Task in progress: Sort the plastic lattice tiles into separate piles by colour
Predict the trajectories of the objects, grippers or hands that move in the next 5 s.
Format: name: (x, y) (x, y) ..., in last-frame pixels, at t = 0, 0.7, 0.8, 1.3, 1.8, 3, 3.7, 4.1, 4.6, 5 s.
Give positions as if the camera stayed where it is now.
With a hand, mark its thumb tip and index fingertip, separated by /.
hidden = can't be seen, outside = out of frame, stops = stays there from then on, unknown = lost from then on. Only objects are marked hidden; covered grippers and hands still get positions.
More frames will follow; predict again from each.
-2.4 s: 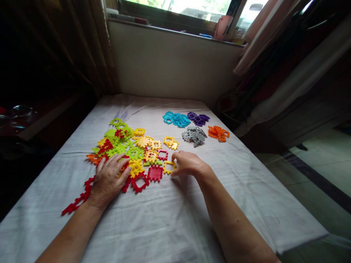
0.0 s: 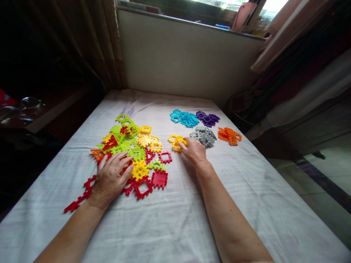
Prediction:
yellow lattice tile: (140, 171) (137, 172) (138, 171) (177, 144) hidden hidden hidden hidden hidden hidden
yellow lattice tile: hidden hidden hidden (138, 168) (138, 168) (177, 142) stops
small yellow tile: hidden hidden hidden hidden hidden (135, 162) (161, 148) (186, 141) (187, 149) (190, 149)
left hand: (130, 166)/(132, 159) (137, 174)/(139, 164) (137, 174)/(139, 164) (135, 173)/(135, 164) (127, 167)/(131, 160) (129, 165)/(129, 164) (131, 168)/(131, 162) (121, 171)/(122, 169) (122, 178)/(121, 169) (123, 172)/(124, 170)
right hand: (179, 143)/(182, 143) (142, 169)/(142, 163) (141, 170)/(142, 165) (177, 141)/(177, 138) (168, 145)/(166, 145) (179, 145)/(179, 141) (167, 146)/(165, 149) (193, 137)/(191, 142) (190, 141)/(190, 144) (192, 138)/(190, 140)

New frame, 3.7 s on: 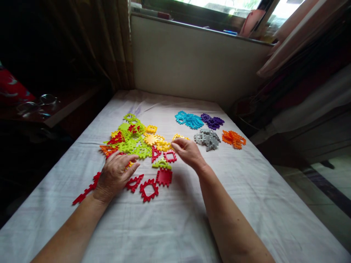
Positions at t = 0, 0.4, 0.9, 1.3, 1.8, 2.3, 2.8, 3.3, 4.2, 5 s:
small yellow tile: (166, 147) (190, 141) (192, 149) (194, 150) (194, 150) hidden hidden hidden hidden hidden
yellow open square tile: (131, 164) (127, 169) (127, 167) (131, 161) (144, 164) (192, 148) (194, 150) stops
yellow window tile: (162, 145) (162, 145) (162, 145) (162, 145) (162, 145) (162, 145) (162, 145) (165, 145) (184, 142) hidden
red tile with arched opening: (149, 191) (149, 191) (149, 191) (149, 191) (149, 191) (140, 196) (132, 201) (125, 205) (118, 212) (118, 212)
solid red square tile: (164, 177) (164, 177) (164, 177) (164, 177) (164, 177) (167, 178) (154, 178) (147, 183) (132, 192) (132, 192)
red square frame tile: (170, 156) (170, 156) (170, 156) (170, 156) (170, 156) (170, 156) (165, 159) (161, 164) (149, 168) (143, 170)
left hand: (138, 164)/(138, 159) (128, 167)/(128, 165) (128, 174)/(128, 165) (130, 168)/(130, 166) (139, 164)/(140, 162) (173, 190)/(174, 165) (161, 189)/(164, 167) (157, 181)/(156, 169) (148, 167)/(145, 172) (145, 163)/(137, 172)
right hand: (172, 145)/(170, 148) (197, 138)/(195, 143) (195, 142)/(194, 145) (197, 139)/(194, 141) (150, 166)/(150, 168) (194, 148)/(193, 145) (198, 145)/(196, 146) (166, 150)/(163, 144) (186, 138)/(189, 138) (151, 144)/(154, 141)

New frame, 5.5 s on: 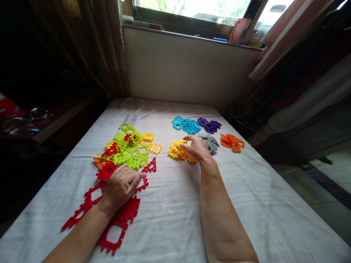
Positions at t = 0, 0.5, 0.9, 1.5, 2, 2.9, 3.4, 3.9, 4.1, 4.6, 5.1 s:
yellow window tile: (155, 148) (155, 148) (153, 148) (171, 146) hidden hidden hidden hidden hidden hidden hidden
yellow square frame tile: (148, 137) (148, 137) (148, 137) (148, 137) (148, 137) (181, 148) hidden hidden hidden hidden hidden
solid yellow tile: (110, 145) (110, 145) (110, 145) (110, 145) (110, 145) (110, 145) (110, 145) (109, 140) (108, 138) (164, 142) (166, 152)
left hand: (141, 175)/(134, 186) (141, 176)/(135, 186) (142, 176)/(135, 186) (142, 175)/(135, 186) (142, 175)/(135, 186) (143, 176)/(135, 187) (121, 153)/(117, 160) unknown
right hand: (182, 145)/(183, 140) (174, 143)/(173, 140) (155, 153)/(156, 150) (170, 147)/(170, 144) (146, 140)/(149, 135) (183, 152)/(183, 144) (206, 151)/(202, 151) (203, 152)/(199, 152) stops

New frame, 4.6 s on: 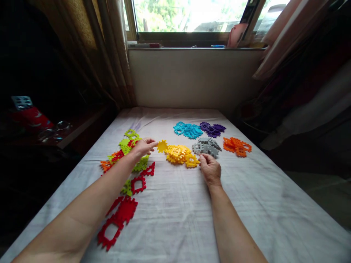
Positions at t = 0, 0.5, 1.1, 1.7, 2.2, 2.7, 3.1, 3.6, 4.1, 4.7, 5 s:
solid yellow tile: (162, 146) (165, 156) (165, 156) (165, 156) (165, 156) (165, 156) hidden hidden hidden hidden hidden
small yellow open tile: hidden hidden (142, 142) (142, 142) (144, 142) (146, 139) (168, 148) hidden hidden hidden hidden
yellow open square tile: (149, 146) (149, 146) (149, 146) (149, 146) (149, 146) (149, 146) (150, 146) (151, 145) (171, 149) hidden hidden
pile of yellow tiles: (179, 155) (179, 155) (179, 155) (179, 155) (179, 155) (179, 155) (179, 155) (179, 155) (179, 154) (164, 144) (157, 134)
left hand: (162, 142)/(156, 145) (153, 147)/(154, 144) (137, 147)/(139, 144) (140, 144)/(140, 144) (142, 144)/(141, 145) (146, 144)/(146, 143) (163, 149)/(164, 146) (153, 147)/(149, 147) (170, 152)/(170, 149) (103, 154)/(104, 150) (101, 154)/(103, 152)
right hand: (201, 155)/(199, 156) (201, 155)/(198, 155) (200, 156)/(197, 156) (200, 156)/(197, 156) (199, 156)/(197, 156) (199, 155)/(196, 156) (199, 155)/(196, 156) (199, 155)/(196, 156) (179, 162)/(186, 148) (157, 151)/(166, 140) (151, 139)/(159, 131)

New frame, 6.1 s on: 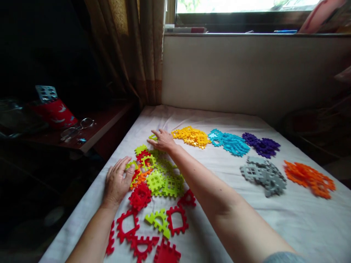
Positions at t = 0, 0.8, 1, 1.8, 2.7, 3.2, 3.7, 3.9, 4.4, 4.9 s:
orange triangular tile: hidden hidden hidden (134, 181) (132, 174) (133, 174) (129, 175) (130, 174) (131, 174) (134, 177)
orange lattice tile: (141, 178) hidden hidden hidden hidden hidden hidden (148, 170) (180, 161) (317, 183)
red square frame tile: (177, 220) (181, 223) (187, 219) (209, 207) stops
lime green triangular tile: (159, 221) (164, 231) hidden hidden hidden hidden hidden hidden hidden hidden
red open square tile: (128, 224) hidden hidden (140, 233) (130, 221) stops
lime green open tile: (154, 138) (179, 172) (179, 172) (179, 172) hidden hidden hidden hidden hidden hidden
left hand: (131, 166)/(132, 159) (146, 178)/(148, 165) (132, 191)/(135, 177) (123, 180)/(128, 170) (132, 179)/(129, 166) (124, 175)/(127, 173) (122, 174)/(124, 175) (122, 175)/(124, 176) (124, 175)/(124, 176) (128, 179)/(125, 180)
right hand: (148, 140)/(151, 132) (172, 235)/(170, 195) outside outside/(131, 252) (147, 186)/(150, 178) (146, 174)/(145, 173) (151, 175)/(146, 172) (153, 176)/(149, 173) (185, 160)/(181, 154) (315, 186)/(318, 182)

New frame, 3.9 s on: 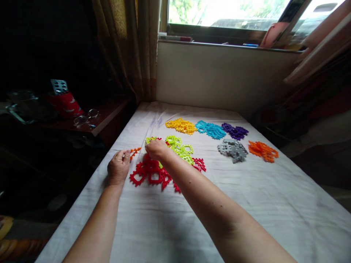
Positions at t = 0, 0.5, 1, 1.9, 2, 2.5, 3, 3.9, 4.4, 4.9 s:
orange triangular tile: (134, 152) (135, 152) (137, 153) (176, 165) (178, 165) (265, 145) (266, 151) hidden hidden hidden
orange lattice tile: (148, 148) (171, 138) (264, 152) hidden hidden hidden hidden hidden hidden hidden
solid red square tile: (180, 182) (180, 182) (180, 182) (180, 182) (180, 182) (180, 182) (180, 182) (173, 173) (157, 167) (155, 178)
red triangular tile: (200, 164) (200, 164) (200, 164) (200, 164) (200, 164) (200, 164) (200, 164) (200, 162) (190, 163) (180, 164)
red open square tile: (138, 177) (138, 177) (138, 177) (138, 177) (138, 177) (138, 177) (138, 177) (138, 177) (120, 177) (141, 184)
left hand: (128, 151)/(128, 154) (129, 151)/(128, 154) (133, 153)/(130, 155) (171, 167)/(167, 164) (172, 169)/(170, 166) (173, 170)/(174, 165) (176, 177)/(178, 167) (172, 176)/(172, 164) (151, 163)/(146, 154) (141, 156)/(140, 149)
right hand: (152, 153)/(148, 152) (176, 138)/(173, 135) (265, 155)/(267, 153) (197, 161)/(193, 154) (186, 167)/(184, 160) (271, 147)/(263, 146) (269, 157)/(268, 157) (196, 164)/(199, 155) (183, 145)/(186, 138) (179, 147)/(178, 144)

